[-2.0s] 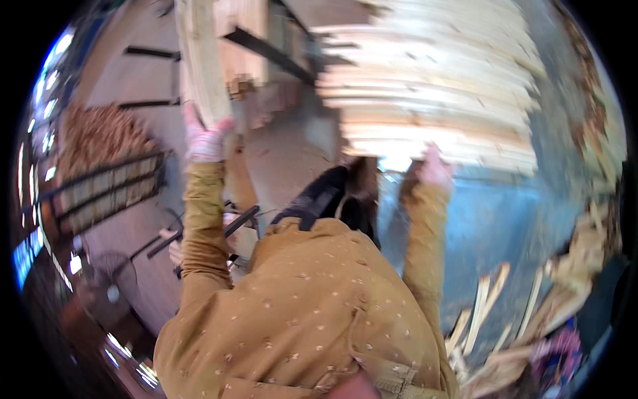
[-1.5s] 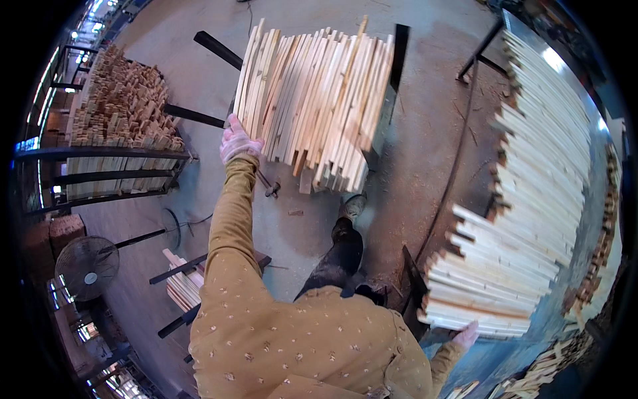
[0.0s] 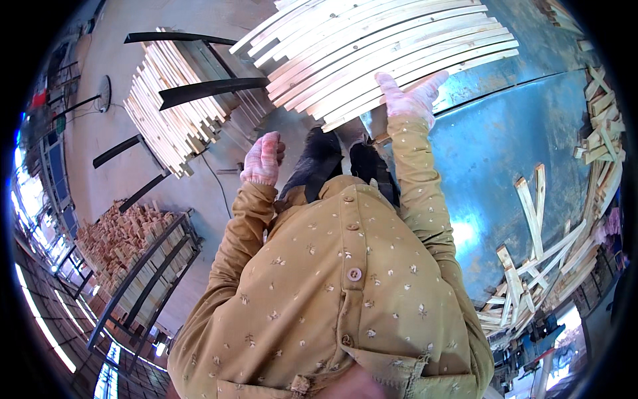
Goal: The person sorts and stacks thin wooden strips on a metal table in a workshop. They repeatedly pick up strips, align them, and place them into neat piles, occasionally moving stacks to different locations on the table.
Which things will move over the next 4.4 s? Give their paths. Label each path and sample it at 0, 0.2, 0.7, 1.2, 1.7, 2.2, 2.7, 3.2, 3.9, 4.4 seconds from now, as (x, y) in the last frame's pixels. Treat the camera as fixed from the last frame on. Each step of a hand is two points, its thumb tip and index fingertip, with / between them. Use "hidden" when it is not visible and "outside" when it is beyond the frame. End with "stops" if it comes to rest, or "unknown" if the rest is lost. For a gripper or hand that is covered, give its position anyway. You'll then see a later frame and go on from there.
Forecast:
knotted wooden strip: (424, 80) (427, 84) (485, 162) (444, 318) (411, 348) (387, 346) (380, 332) hidden hidden hidden
reddish wooden strip: hidden hidden hidden hidden hidden hidden hidden (481, 327) (497, 262) (489, 242)
left hand: (277, 131)/(289, 129) (315, 130)/(324, 129) (361, 182)/(373, 176) (478, 244)/(476, 234) (479, 298)/(489, 289) (464, 309)/(478, 315) (470, 311)/(485, 312) (457, 330)/(472, 323) (501, 261)/(499, 261) (485, 254)/(486, 243)
right hand: (383, 82)/(448, 83) (404, 85)/(445, 87) (434, 168)/(462, 155) (433, 326)/(451, 331) (403, 335)/(401, 339) (383, 338)/(380, 336) (383, 318)/(381, 317) (453, 341)/(457, 337) (510, 308)/(515, 307) (527, 241)/(541, 232)

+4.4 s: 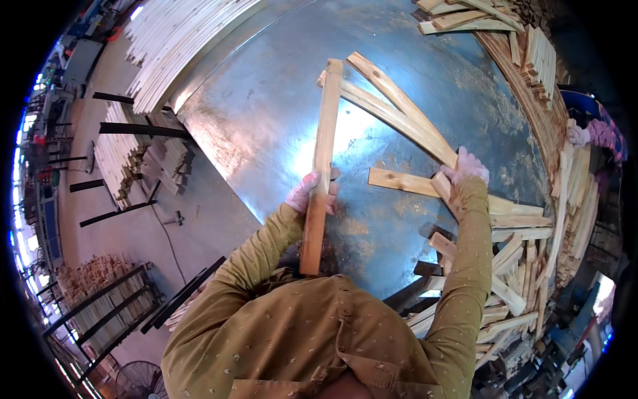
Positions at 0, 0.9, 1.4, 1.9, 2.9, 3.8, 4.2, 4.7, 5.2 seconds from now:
reddish wooden strip: (323, 162) (279, 120) (337, 144) (344, 149) (373, 225) (355, 195) (279, 124) (314, 148) (326, 144)
pale wooden strip: (387, 114) (290, 118) (340, 145) (342, 141) (366, 207) (368, 176) (297, 90) (323, 136) (332, 142)
yellowish wooden strip: (404, 104) (397, 93) (431, 314) outside hidden hidden hidden hidden hidden
wooden strip: hidden hidden hidden hidden hidden (469, 236) (496, 173) (327, 159) (331, 168)
tan wooden strip: (444, 190) (444, 190) (444, 190) (444, 190) (444, 190) (444, 190) (444, 190) (444, 190) (349, 173)
left hand: (312, 172)/(336, 175) (264, 173)/(253, 147) (315, 175)/(316, 153) (343, 196)/(342, 176) (363, 248)/(357, 232) (361, 187)/(363, 189) (303, 135)/(295, 133) (324, 182)/(297, 151) (328, 186)/(304, 144)
right hand: (445, 168)/(463, 148) (428, 135)/(437, 123) (383, 313)/(399, 306) (399, 382)/(396, 384) (436, 392)/(440, 391) (380, 202)/(398, 183) (481, 202)/(504, 190) (338, 158)/(340, 158) (343, 192)/(353, 183)

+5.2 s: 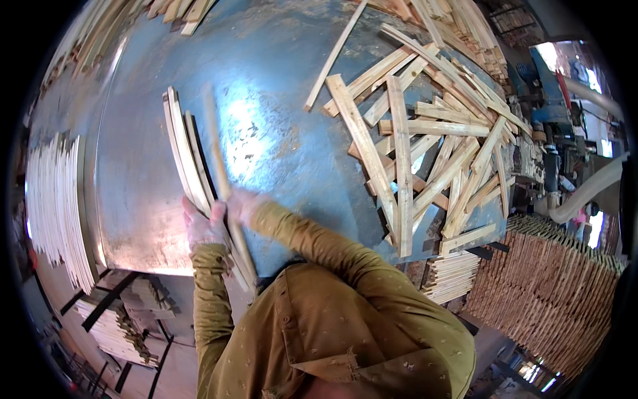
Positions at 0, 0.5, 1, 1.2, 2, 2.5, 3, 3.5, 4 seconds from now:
reddish wooden strip: (191, 185) (181, 182) (181, 175) hidden hidden hidden hidden hidden hidden
wooden strip: (210, 195) (197, 186) (200, 178) hidden hidden hidden hidden hidden hidden
tan wooden strip: (224, 185) (206, 180) (210, 176) hidden hidden hidden hidden hidden hidden
wooden strip: (365, 152) (343, 110) (292, 136) (235, 178) hidden hidden hidden hidden hidden
wooden strip: (335, 55) (335, 55) (291, 80) (226, 147) hidden hidden hidden hidden hidden
wooden strip: hidden hidden (401, 76) (401, 76) (401, 76) (398, 96) (395, 177) (272, 21) hidden
wooden strip: (403, 165) (403, 165) (403, 165) (403, 165) (403, 165) (403, 165) (403, 165) (403, 165) (400, 138)
left hand: (221, 208)/(181, 200) (223, 214)/(182, 202) (222, 203)/(177, 199) (198, 183)/(158, 190) (217, 193)/(173, 187) (272, 191)/(238, 164) (392, 175)/(391, 169) (276, 191)/(256, 170) (319, 141)/(302, 117)
right hand: (235, 201)/(238, 186) (325, 84)/(353, 66) (267, 124)/(284, 107) (231, 193)/(242, 184) (348, 94)/(377, 82) (371, 137)/(371, 120) (401, 258)/(404, 230) (284, 121)/(278, 111) (385, 171)/(411, 153)

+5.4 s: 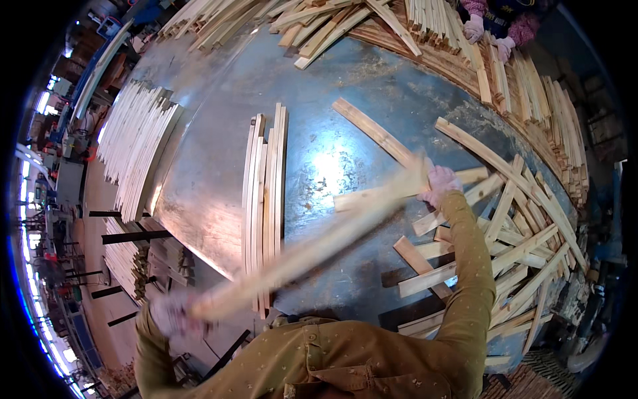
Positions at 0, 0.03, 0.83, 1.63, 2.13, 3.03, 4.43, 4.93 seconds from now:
wooden strip: (309, 249) (302, 159) hidden hidden hidden hidden hidden hidden
wooden strip: (384, 140) (388, 146) (362, 192) hidden hidden hidden hidden hidden
wooden strip: (409, 190) (409, 190) (387, 170) (292, 208) hidden hidden hidden hidden
knotted wooden strip: hidden hidden hidden hidden hidden (305, 241) (299, 226) (301, 219)
left hand: (201, 318)/(212, 298) (202, 270)/(214, 252) (364, 239)/(361, 224) (279, 277)/(240, 255) (286, 281)/(248, 259) (279, 285)/(261, 251) (248, 259)/(237, 246) (306, 304)/(304, 290)
right hand: (419, 204)/(429, 163) (419, 205)/(429, 164) (389, 169)/(379, 173) (279, 241)/(298, 226) (263, 133)/(266, 114) (295, 180)/(266, 189) (288, 243)/(300, 218) (318, 215)/(322, 214)

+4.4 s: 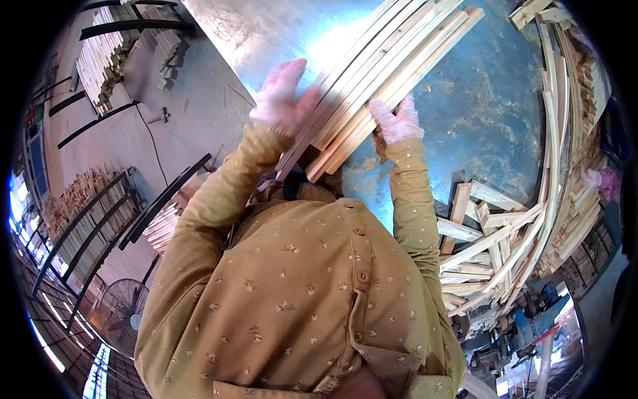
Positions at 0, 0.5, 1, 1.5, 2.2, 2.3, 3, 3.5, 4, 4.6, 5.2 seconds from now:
knotted wooden strip: (391, 92) (415, 96) (367, 65) (456, 190) (392, 319) (378, 319) (390, 288) hidden hidden hidden hidden
wooden strip: hidden hidden hidden hidden hidden hidden hidden (462, 241) (494, 211) (451, 147) (449, 155)
wooden strip: hidden hidden hidden hidden hidden hidden hidden (490, 242) (504, 213) (465, 215) (441, 149)
left hand: (319, 94)/(309, 68) (364, 192)/(357, 168) (328, 157)/(344, 139) (373, 178)/(375, 150) (398, 134)/(414, 119) (400, 128)/(412, 111) (377, 158)/(383, 141) (349, 131)/(323, 84) (344, 133)/(342, 83) (409, 162)/(412, 155) (376, 150)/(375, 110)
right hand: (370, 102)/(393, 84) (425, 103)/(425, 102) (382, 125)/(368, 105) (489, 221)/(528, 213) (369, 319)/(372, 314) (365, 315)/(365, 312) (391, 285)/(391, 281) (426, 314)/(439, 315) (425, 232)/(462, 238) (434, 219)/(448, 189) (424, 148)/(418, 136)

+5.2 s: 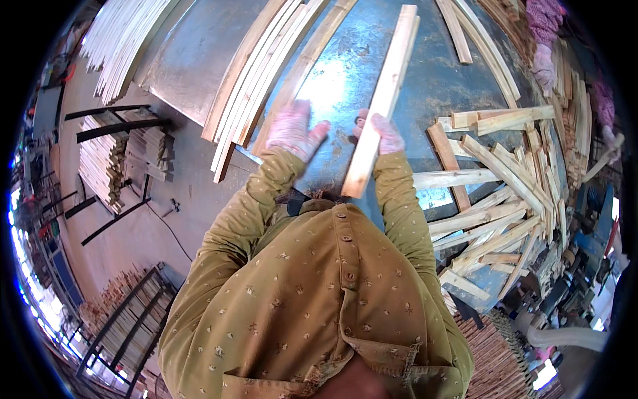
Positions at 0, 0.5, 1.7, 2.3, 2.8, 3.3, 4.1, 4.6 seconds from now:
wooden strip: (390, 102) (339, 82) hidden hidden hidden hidden hidden hidden
wooden strip: (382, 102) (331, 80) hidden hidden hidden hidden hidden hidden
knotted wooden strip: (454, 28) (454, 28) outside (373, 55) (303, 53) (306, 60) hidden hidden
pale wooden strip: (491, 45) (491, 45) (491, 45) (462, 6) outside (406, 55) (319, 50) hidden
tan wooden strip: (488, 58) (488, 58) (488, 58) (460, 26) (469, 34) (405, 95) (406, 98) hidden
left hand: (329, 132)/(314, 104) (274, 113)/(266, 89) (310, 72)/(305, 59) (359, 91)/(361, 94) (284, 98)/(266, 68) (376, 108)/(384, 111) (279, 124)/(251, 101) (233, 90)/(219, 77)
right hand: (372, 112)/(366, 109) (314, 109)/(336, 92) (445, 48)/(469, 46) (478, 63)/(500, 49) (483, 84)/(507, 62) (408, 92)/(395, 87) (417, 103)/(396, 88) (432, 138)/(454, 105)

